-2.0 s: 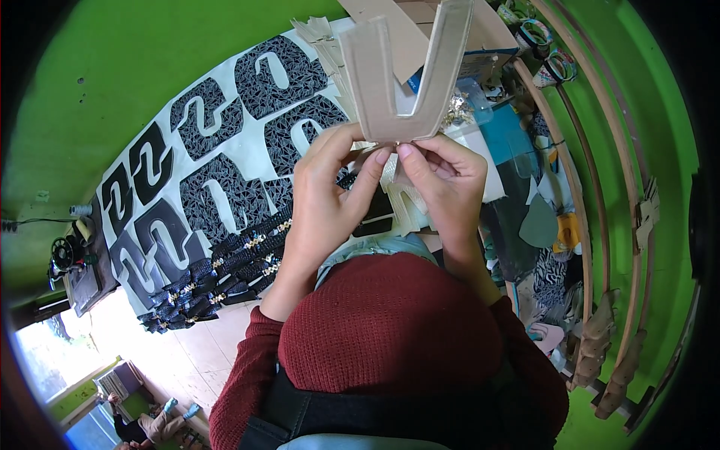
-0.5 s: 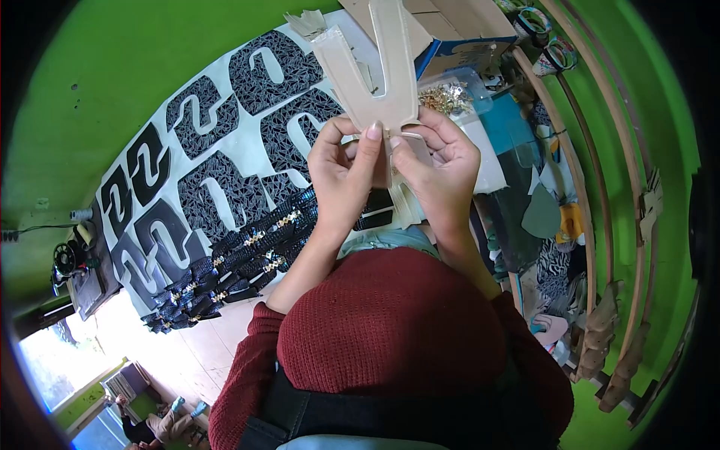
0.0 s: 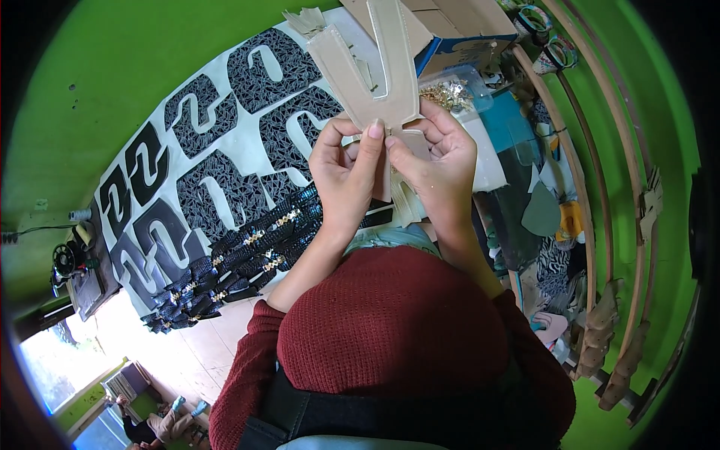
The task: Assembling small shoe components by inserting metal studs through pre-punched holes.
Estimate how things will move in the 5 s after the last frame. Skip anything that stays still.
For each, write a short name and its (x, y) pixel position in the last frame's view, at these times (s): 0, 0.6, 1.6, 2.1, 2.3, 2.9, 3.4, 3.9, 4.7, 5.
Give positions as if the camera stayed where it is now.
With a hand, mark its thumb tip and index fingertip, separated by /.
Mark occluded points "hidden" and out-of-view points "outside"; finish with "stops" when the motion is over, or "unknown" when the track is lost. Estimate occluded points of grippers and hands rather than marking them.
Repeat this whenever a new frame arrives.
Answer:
beige H-shaped sandal upper with gold stud: (387, 129) (394, 133) (385, 154) (380, 157) (371, 154) (376, 138) (379, 134) (373, 130) (370, 129) (357, 126)
left hand: (374, 127)/(368, 129) (378, 127)/(375, 130) (372, 157)/(372, 142) (370, 157)/(369, 138) (360, 152)/(360, 136) (362, 141)/(361, 137) (369, 136)/(367, 133) (362, 131)/(363, 130) (364, 129)/(367, 130) (344, 120)/(353, 124)
right hand: (390, 139)/(402, 98) (394, 139)/(401, 102) (393, 171)/(392, 107) (387, 169)/(383, 96) (378, 171)/(375, 101) (376, 147)/(386, 95) (381, 141)/(387, 93) (380, 136)/(388, 91) (373, 137)/(381, 97) (382, 131)/(371, 110)

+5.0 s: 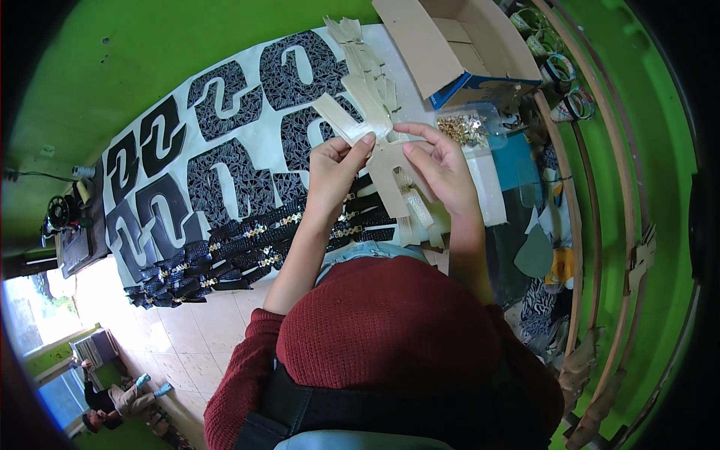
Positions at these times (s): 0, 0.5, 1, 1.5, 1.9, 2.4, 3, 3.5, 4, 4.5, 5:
beige H-shaped sandal upper with gold stud: (380, 142) (365, 137) (349, 139) (337, 137) (351, 140) (376, 108) (372, 89) (369, 89) (371, 91) (373, 91) (367, 88)
left hand: (369, 134)/(376, 140) (335, 143)/(341, 126) (343, 147)/(342, 141) (326, 134)/(336, 140) (343, 143)/(350, 148) (374, 107)/(370, 114) (369, 94)/(359, 87) (370, 98)/(352, 80) (370, 101)/(366, 89) (375, 109)/(367, 91) (369, 108)/(365, 89)
right hand: (403, 151)/(395, 129) (385, 151)/(381, 128) (394, 124)/(370, 125) (352, 141)/(346, 134) (357, 141)/(355, 138) (380, 107)/(381, 106) (376, 89)/(381, 86) (374, 89)/(379, 83) (375, 91)/(375, 88) stops

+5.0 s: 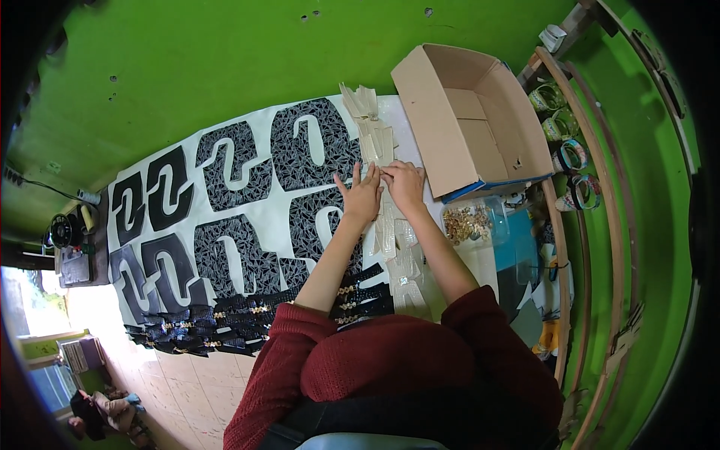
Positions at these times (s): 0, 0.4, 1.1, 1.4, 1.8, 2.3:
left hand: (379, 191)/(377, 169) (383, 191)/(375, 175) (381, 185)/(375, 179) (384, 176)/(381, 173) (381, 178)/(363, 169) (381, 187)/(353, 164)

